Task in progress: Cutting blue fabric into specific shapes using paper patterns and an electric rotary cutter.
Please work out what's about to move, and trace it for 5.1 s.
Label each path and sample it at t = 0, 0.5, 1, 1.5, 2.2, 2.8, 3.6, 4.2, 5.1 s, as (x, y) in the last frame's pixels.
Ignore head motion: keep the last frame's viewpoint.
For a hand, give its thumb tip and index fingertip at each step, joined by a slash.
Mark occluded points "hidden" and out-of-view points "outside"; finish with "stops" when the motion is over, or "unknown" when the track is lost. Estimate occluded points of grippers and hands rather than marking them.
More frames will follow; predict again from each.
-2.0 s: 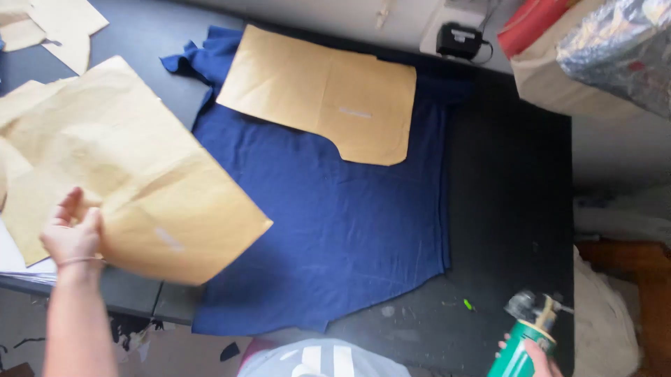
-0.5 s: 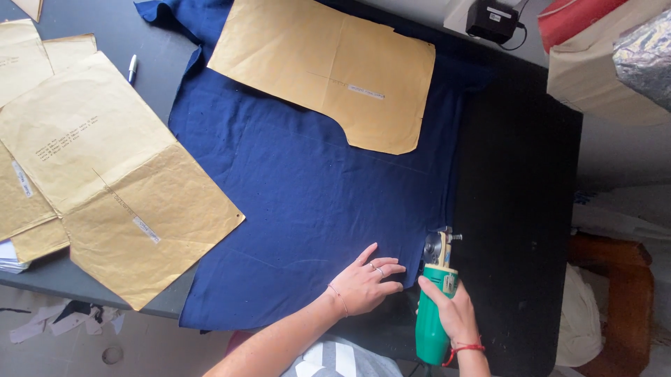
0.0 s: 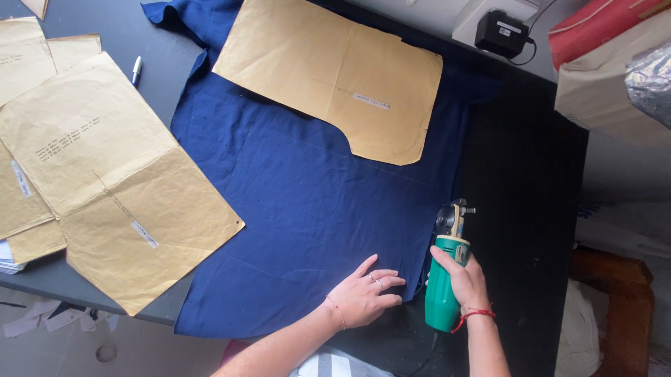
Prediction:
green electric rotary cutter: (447, 264) (475, 231) (490, 198) (458, 176) (394, 154) (337, 134) (226, 100) (196, 127) (466, 309)
brown paper pattern with printed text: (113, 186) (113, 186) (113, 186) (113, 186) (113, 186) (117, 183) (107, 180) (64, 183) (73, 198)
left hand: (386, 307)/(399, 303) (390, 303)/(399, 300) (404, 231)/(416, 212) (403, 229)/(415, 208) (393, 227)/(404, 212) (218, 202)/(205, 176) (211, 221)/(197, 185) (164, 246)/(145, 209) (377, 328)/(386, 312)
right hand: (433, 249)/(439, 255) (460, 234)/(466, 230) (491, 218)/(482, 199) (461, 197)/(450, 178) (394, 175)/(388, 155) (336, 159)/(338, 137) (229, 121)/(235, 111) (196, 154)/(200, 128) (472, 336)/(454, 308)

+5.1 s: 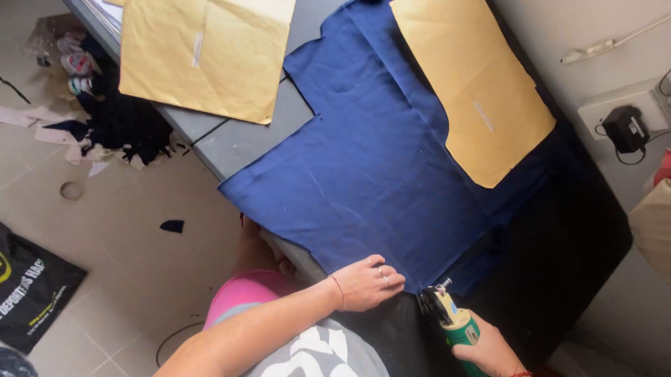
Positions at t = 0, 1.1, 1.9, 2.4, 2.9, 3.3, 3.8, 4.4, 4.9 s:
green electric rotary cutter: (459, 328) (412, 262) (361, 213) (362, 235) (360, 239) (344, 210) (318, 162) (320, 167) (320, 174)
left hand: (386, 293)/(401, 285) (382, 297)/(396, 294) (338, 278)/(350, 285) (305, 218)/(307, 217) (306, 224)/(306, 219) (305, 223)/(304, 216) (288, 199)/(288, 197) (286, 191)/(280, 188) (311, 104)/(328, 93)
right hand: (454, 351)/(447, 322) (405, 281)/(404, 258) (362, 237)/(363, 218) (351, 254)/(360, 237) (349, 256)/(358, 239) (331, 225)/(342, 214) (307, 178)/(319, 169) (308, 183)/(321, 174) (307, 189)/(321, 177)

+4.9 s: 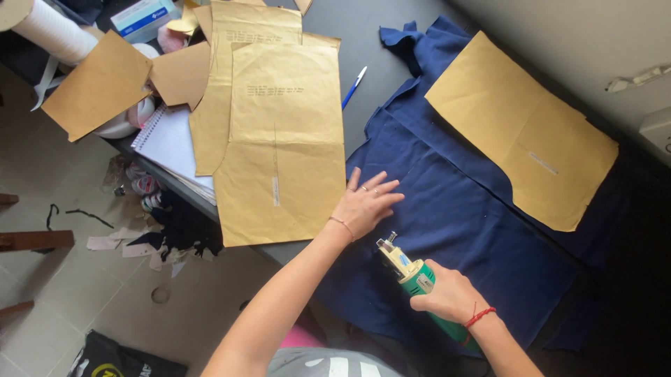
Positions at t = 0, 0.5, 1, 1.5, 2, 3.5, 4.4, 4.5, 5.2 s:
green electric rotary cutter: (417, 281) (457, 321) (479, 355) (508, 363) (531, 370) (398, 285) (370, 304) (366, 304) (370, 257)
long blue fabric scrap: hidden hidden (384, 308) (372, 302) (385, 308) (367, 334) hidden hidden hidden
left hand: (385, 209)/(398, 197) (390, 213)/(408, 197) (358, 277)/(353, 252) (496, 369)/(492, 331) (436, 347)/(428, 334) (316, 347)/(334, 332) (268, 270)/(265, 278) (310, 252)/(306, 257) (362, 203)/(370, 208)
right hand: (414, 303)/(417, 280) (456, 346)/(454, 322) outside/(476, 343) unknown

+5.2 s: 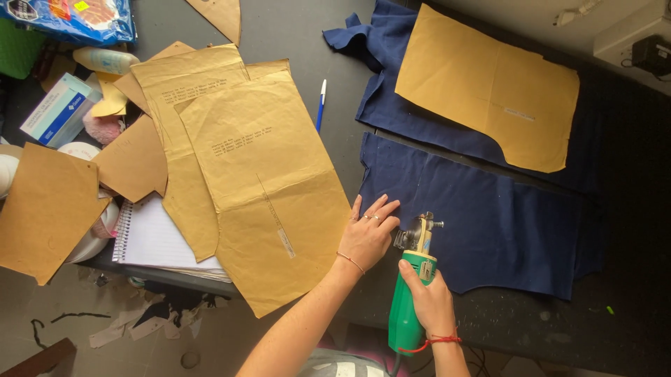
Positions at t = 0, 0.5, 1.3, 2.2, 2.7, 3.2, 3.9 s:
green electric rotary cutter: (415, 274) (427, 240) (438, 194) (445, 255) (580, 326) (628, 334) (635, 317)
shaped blue fabric panel: (477, 220) (477, 220) (477, 220) (477, 220) (477, 220) (494, 234) (268, 203)
left hand: (383, 222)/(394, 225) (383, 223)/(392, 227) (387, 225)/(390, 203) (150, 356)/(124, 342) (426, 266)/(414, 237) (438, 239)/(424, 237) (440, 229)/(416, 218)
right hand: (404, 261)/(407, 274) (415, 222)/(415, 233) (419, 176)/(433, 196) (439, 277)/(441, 275) (595, 337)/(601, 343) (643, 342)/outside (625, 314)/(622, 309)

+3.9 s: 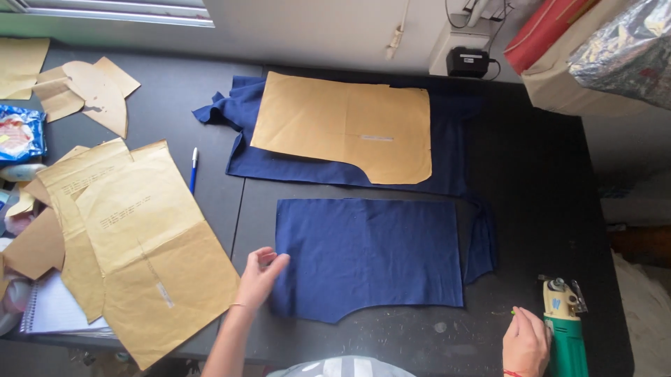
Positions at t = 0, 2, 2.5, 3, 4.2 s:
brown paper pattern with white label: (346, 126) (346, 126) (344, 240) (347, 265) (368, 189)
large blue fabric: (341, 171) (341, 299) (339, 306) (358, 214) (332, 274)
left hand: (281, 259)/(272, 253) (217, 277)/(210, 269) (240, 187)/(227, 174) (233, 170)/(228, 176) (236, 162)/(219, 175)
right hand: (520, 315)/(515, 311) (502, 333)/(506, 337) (427, 237)/(431, 239) (441, 261)/(438, 261) (454, 158)/(456, 156)

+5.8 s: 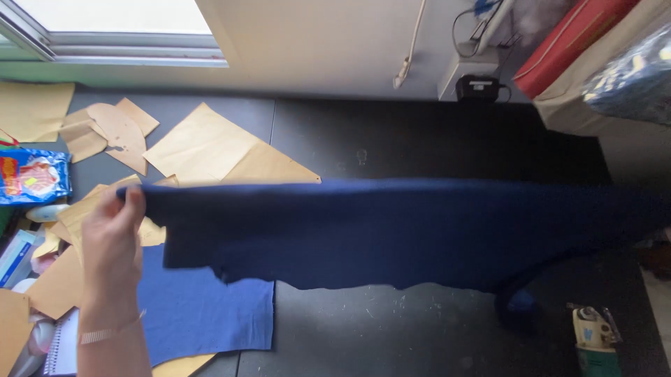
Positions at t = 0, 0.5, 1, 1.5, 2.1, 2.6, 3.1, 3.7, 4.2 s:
large blue fabric: (388, 232) (407, 238) (398, 277) (395, 281) (390, 276) (384, 279) (388, 277) (386, 266) (386, 266)
left hand: (135, 186)/(135, 184) (199, 297)/(179, 312) (247, 329)/(239, 336) (270, 324)/(277, 305) (307, 287)/(289, 264) (272, 216)/(259, 212) (252, 204)/(249, 206) (386, 265)/(380, 235) (283, 260)/(284, 239)

